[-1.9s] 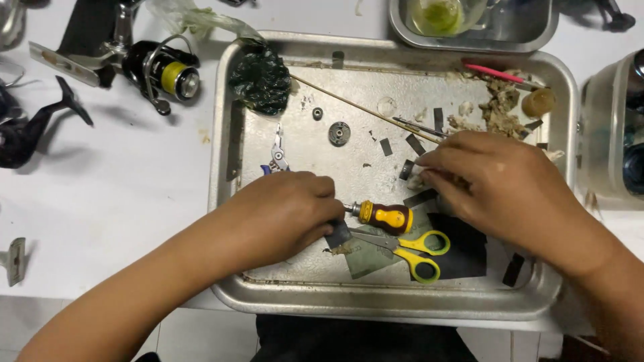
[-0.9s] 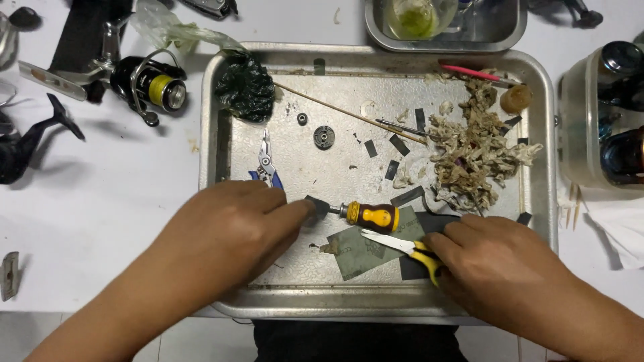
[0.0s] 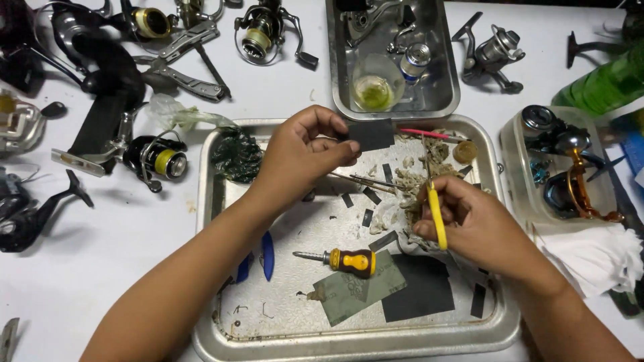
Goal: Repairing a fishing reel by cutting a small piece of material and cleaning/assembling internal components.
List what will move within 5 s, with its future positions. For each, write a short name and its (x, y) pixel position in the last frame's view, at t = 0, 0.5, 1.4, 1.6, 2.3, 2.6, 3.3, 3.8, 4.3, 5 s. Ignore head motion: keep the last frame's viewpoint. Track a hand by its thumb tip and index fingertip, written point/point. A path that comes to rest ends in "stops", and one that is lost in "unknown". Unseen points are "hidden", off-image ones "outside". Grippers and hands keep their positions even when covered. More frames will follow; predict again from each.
yellow-handled scissors: (433, 196) (411, 200) (415, 206) (417, 206) (417, 204) (418, 203) (436, 239) (420, 278) stops
black sandpaper piece: (369, 135) (374, 137) (391, 161) (392, 161) (390, 162) (390, 162) (333, 199) (303, 275) stops
left hand: (356, 146)/(342, 135) (367, 152)/(375, 113) (381, 171)/(396, 138) (383, 172)/(395, 138) (382, 171)/(396, 138) (382, 174)/(396, 140) (326, 208)/(346, 184) (298, 273)/(306, 257) (351, 134)/(359, 122) (340, 166)/(337, 169)
right hand: (414, 231)/(419, 207) (388, 237)/(396, 205) (392, 244)/(399, 210) (392, 244)/(398, 213) (394, 239)/(404, 215) (392, 237)/(403, 214) (426, 273)/(434, 240) (446, 297)/(447, 297) (410, 157)/(394, 147) (419, 152)/(418, 143)

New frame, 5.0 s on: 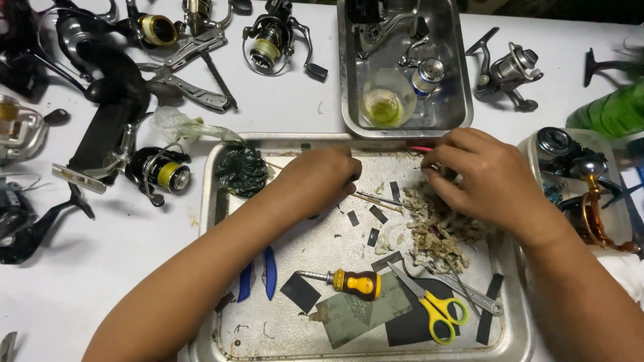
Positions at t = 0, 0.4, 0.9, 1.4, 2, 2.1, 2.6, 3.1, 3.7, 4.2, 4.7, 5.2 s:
small sandpaper strip: hidden hidden (425, 166) (406, 172) (399, 171) (398, 171) (405, 163) (393, 152) (382, 144) (374, 154) (375, 159) (375, 160)
small metal washer: hidden hidden hidden hidden hidden hidden (377, 179) (375, 157) (379, 160) (378, 170) stops
left hand: (347, 183)/(344, 185) (352, 187)/(348, 180) (349, 190)/(356, 176) (348, 188)/(354, 175) (342, 194)/(350, 182) (344, 195)/(353, 182) (369, 178)/(375, 171) (375, 165)/(371, 115) (369, 174)/(374, 147) (373, 176)/(378, 162) (370, 178)/(371, 164) (367, 170)/(372, 157)
right hand: (429, 174)/(428, 164) (430, 175)/(429, 167) (426, 172)/(419, 163) (408, 175)/(402, 169) (405, 176)/(399, 171) (403, 176)/(398, 171) (408, 167)/(401, 161) (398, 157)/(397, 137) (391, 158)/(393, 137) (387, 166)/(383, 154) (385, 165)/(379, 160) (385, 168)/(381, 169)

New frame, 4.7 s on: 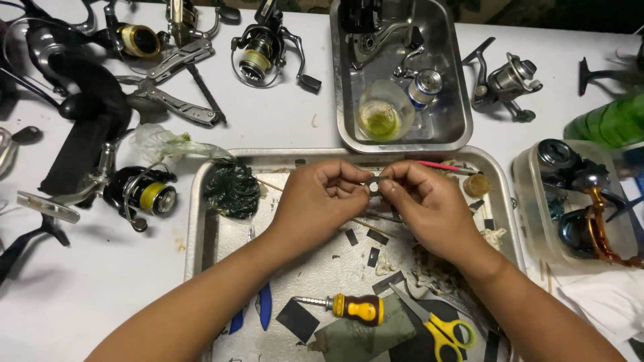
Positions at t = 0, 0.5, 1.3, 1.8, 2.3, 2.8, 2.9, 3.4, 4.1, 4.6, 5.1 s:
small sandpaper strip: (374, 179) (375, 179) (377, 178) (377, 180) (376, 183) (380, 176) (380, 176) (378, 179) (381, 171) stops
left hand: (369, 196)/(368, 181) (364, 187)/(370, 174) (365, 186)/(376, 176) (365, 186)/(373, 177) (366, 186)/(372, 179) (362, 179)/(369, 172) (363, 181)/(369, 172) (372, 189)/(374, 178) (369, 173)/(376, 161) (371, 173)/(377, 164) (377, 178)/(381, 159)
right hand: (383, 182)/(377, 177) (384, 185)/(379, 185) (381, 182)/(375, 173) (384, 183)/(375, 183) (383, 182)/(375, 181) (387, 180)/(384, 168) (387, 181)/(385, 166) (382, 182)/(381, 169) (384, 180)/(384, 167) (389, 180)/(392, 169) (388, 174)/(387, 164)

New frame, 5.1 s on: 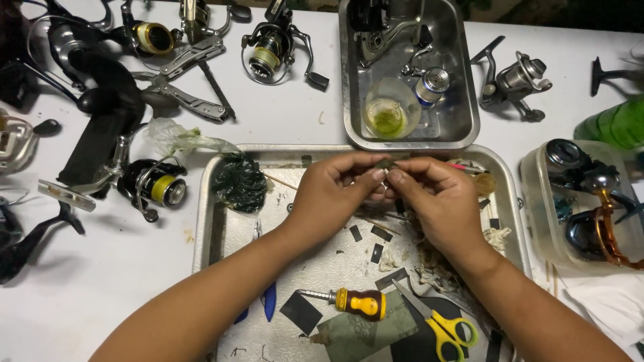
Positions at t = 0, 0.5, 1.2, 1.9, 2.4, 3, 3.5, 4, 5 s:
small sandpaper strip: (385, 164) (387, 165) (386, 170) (385, 167) (385, 168) (386, 171) (385, 170) (386, 172) (372, 156)
small metal washer: (385, 177) (388, 171) (386, 179) (385, 179) (385, 180) (386, 182) (386, 181) (386, 183) (399, 170)
left hand: (382, 175)/(387, 156) (377, 170)/(377, 152) (380, 170)/(388, 151) (380, 171)/(386, 156) (380, 173)/(383, 159) (379, 172)/(383, 160) (383, 176)/(384, 161) (381, 176)/(382, 161) (370, 163)/(372, 155)
right hand: (393, 171)/(392, 161) (399, 168)/(403, 160) (394, 172)/(392, 166) (394, 175)/(391, 168) (393, 176)/(388, 170) (393, 177)/(389, 168) (399, 178)/(394, 168) (395, 180)/(389, 169) (405, 167)/(404, 162)

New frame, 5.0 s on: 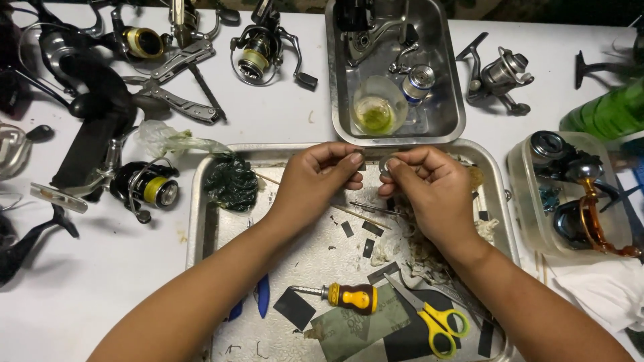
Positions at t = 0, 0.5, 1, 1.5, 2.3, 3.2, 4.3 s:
small sandpaper strip: (359, 153) (375, 161) (374, 167) (370, 167) (371, 164) (370, 165) hidden
small metal washer: (386, 165) (381, 171) (376, 175) (373, 175) (375, 172) (377, 174) (374, 178)
left hand: (358, 159)/(360, 152) (371, 168)/(374, 155) (369, 169)/(377, 160) (364, 166)/(372, 156) (364, 165)/(373, 153) (366, 172)/(371, 141) (365, 168)/(368, 142)
right hand: (392, 162)/(391, 157) (387, 166)/(386, 159) (381, 172)/(379, 163) (378, 174)/(377, 168) (376, 179)/(374, 172) (381, 176)/(377, 170) (376, 183)/(372, 177)

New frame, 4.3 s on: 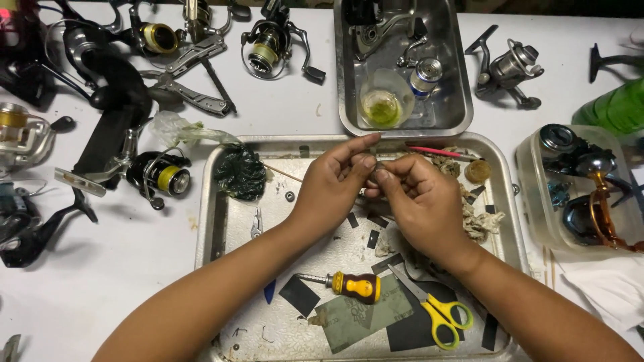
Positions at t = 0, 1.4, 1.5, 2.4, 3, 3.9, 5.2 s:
small sandpaper strip: hidden hidden (372, 159) (355, 136) (366, 157) (358, 144) (369, 148)
small metal washer: (378, 168) (377, 167) (379, 166) (386, 160) (386, 159) (389, 151) (380, 151)
left hand: (369, 158)/(373, 133) (367, 166)/(367, 128) (367, 169)/(365, 129) (353, 142)/(355, 123) (361, 154)/(362, 142) (353, 144)/(358, 132) (363, 157)/(363, 146)
right hand: (381, 172)/(377, 167) (381, 171)/(375, 164) (389, 166)/(383, 159) (396, 156)/(392, 150) (395, 154)/(392, 150) (392, 158)/(396, 137) (384, 158)/(389, 137)

